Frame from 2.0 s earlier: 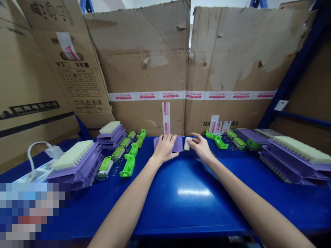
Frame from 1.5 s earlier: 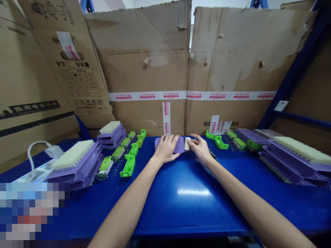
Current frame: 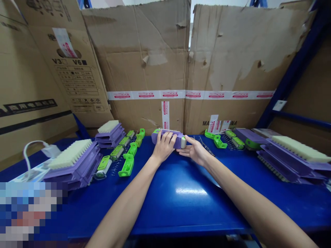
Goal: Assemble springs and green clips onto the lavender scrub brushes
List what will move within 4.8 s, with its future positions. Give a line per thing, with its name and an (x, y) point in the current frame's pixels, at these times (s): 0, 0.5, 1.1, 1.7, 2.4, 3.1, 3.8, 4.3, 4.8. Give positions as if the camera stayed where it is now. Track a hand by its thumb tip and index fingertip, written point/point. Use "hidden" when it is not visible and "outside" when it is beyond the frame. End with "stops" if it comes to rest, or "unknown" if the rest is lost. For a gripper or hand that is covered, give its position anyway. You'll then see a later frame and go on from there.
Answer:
lavender scrub brush: (168, 139) (169, 140) (168, 140) (158, 138) (169, 142) (168, 143) (174, 143) (175, 143) (185, 147)
white and green roller insert: (183, 142) (185, 142) (184, 142) (172, 134) (185, 144) (183, 144) (188, 141) hidden hidden
clear plastic cap: hidden hidden hidden (198, 142) (187, 147) (185, 144) (191, 142) (188, 137) hidden
left hand: (175, 145)/(178, 135) (176, 146)/(179, 135) (176, 146)/(178, 136) (166, 142)/(165, 129) (175, 150)/(179, 136) (176, 150)/(178, 137) (182, 152)/(178, 135) (175, 140)/(166, 136) (176, 151)/(176, 149)
right hand: (185, 136)/(181, 138) (186, 136)/(181, 139) (185, 135)/(182, 140) (199, 136)/(203, 133) (184, 140)/(191, 128) (184, 144)/(187, 131) (188, 139)/(192, 131) (195, 135)/(196, 134) (180, 149)/(188, 136)

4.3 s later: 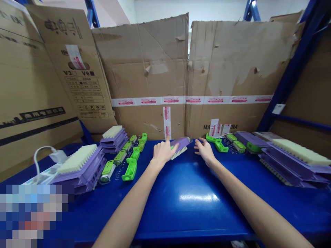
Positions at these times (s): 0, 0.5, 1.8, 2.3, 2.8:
lavender scrub brush: (177, 147) (187, 151) (251, 130) (249, 133) hidden
left hand: (177, 144)/(168, 140) (178, 154)/(178, 153) (171, 153)/(170, 150) stops
right hand: (196, 139)/(197, 138) (182, 153)/(189, 140) (246, 127)/(253, 119) (244, 132)/(251, 125) unknown

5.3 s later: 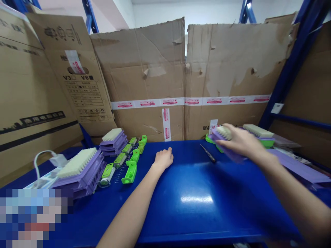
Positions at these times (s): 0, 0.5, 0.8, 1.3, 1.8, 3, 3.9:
lavender scrub brush: hidden (191, 152) (187, 161) (185, 157) (172, 149) (172, 149) (173, 153)
green end clip: (222, 147) (222, 147) (222, 147) (222, 147) (220, 144) (211, 138) (186, 154)
left hand: (171, 154)/(170, 151) (172, 153)/(170, 150) (176, 142)/(170, 142) (188, 165)/(183, 149) (175, 154)/(169, 143) (175, 154)/(168, 142) (180, 160)/(171, 144)

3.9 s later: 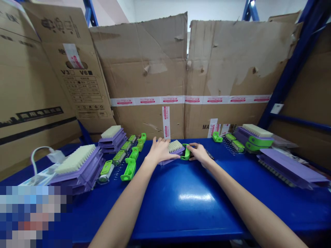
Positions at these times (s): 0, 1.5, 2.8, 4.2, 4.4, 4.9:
lavender scrub brush: (173, 152) (174, 147) (176, 147) (179, 148) stops
green end clip: (186, 153) (186, 146) (188, 146) (189, 142) (190, 142) hidden
left hand: (180, 159)/(171, 142) (179, 153)/(179, 140) (185, 157)/(183, 139) (183, 155)/(185, 140) stops
right hand: (186, 145)/(187, 144) (187, 142)/(189, 134) (191, 141)/(189, 135) (193, 142)/(190, 135) (194, 141)/(190, 135) (190, 141)/(185, 138)

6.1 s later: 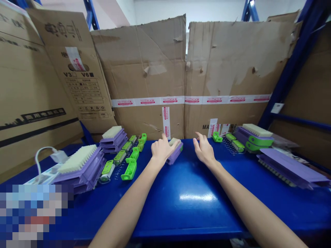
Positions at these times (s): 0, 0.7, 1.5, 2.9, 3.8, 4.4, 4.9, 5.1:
lavender scrub brush: (174, 150) (181, 155) (181, 155) (178, 152) stops
white roller insert with clear cap: (238, 146) (237, 145) (237, 144) (214, 140) (217, 148) stops
left hand: (177, 142)/(165, 138) (186, 154)/(180, 148) (187, 155)/(180, 147) (184, 152)/(177, 144) (184, 160)/(178, 142) stops
right hand: (195, 139)/(195, 133) (224, 137)/(224, 135) (237, 147)/(239, 145) (214, 137)/(215, 135) (225, 145)/(231, 143) (227, 149)/(231, 147) (225, 146)/(231, 147) (226, 145)/(231, 146)

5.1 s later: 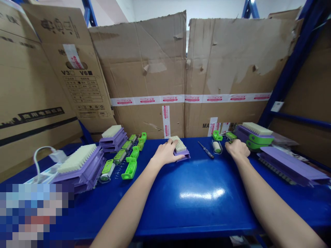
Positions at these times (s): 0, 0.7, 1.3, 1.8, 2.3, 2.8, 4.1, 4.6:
lavender scrub brush: (179, 149) (179, 149) (180, 148) (180, 136) stops
metal coil spring: hidden (228, 133) (226, 131) (194, 136) (185, 163) (185, 163) (198, 141) (202, 141)
small lime green plate: hidden (232, 137) (233, 134) (202, 140) (188, 148) (178, 144) (181, 156) (178, 152)
left hand: (185, 157)/(178, 141) (185, 157)/(178, 141) (185, 155)/(178, 140) (179, 148)/(176, 136) (189, 150)/(185, 145) (177, 144)/(178, 141) (186, 153)/(184, 150) (181, 148)/(180, 146)
right hand: (226, 144)/(231, 145) (229, 136)/(230, 135) (228, 131)/(227, 128) (197, 139)/(194, 137) (191, 139)/(185, 137) (181, 155)/(180, 143) (182, 147)/(182, 147) (185, 143)/(186, 145)

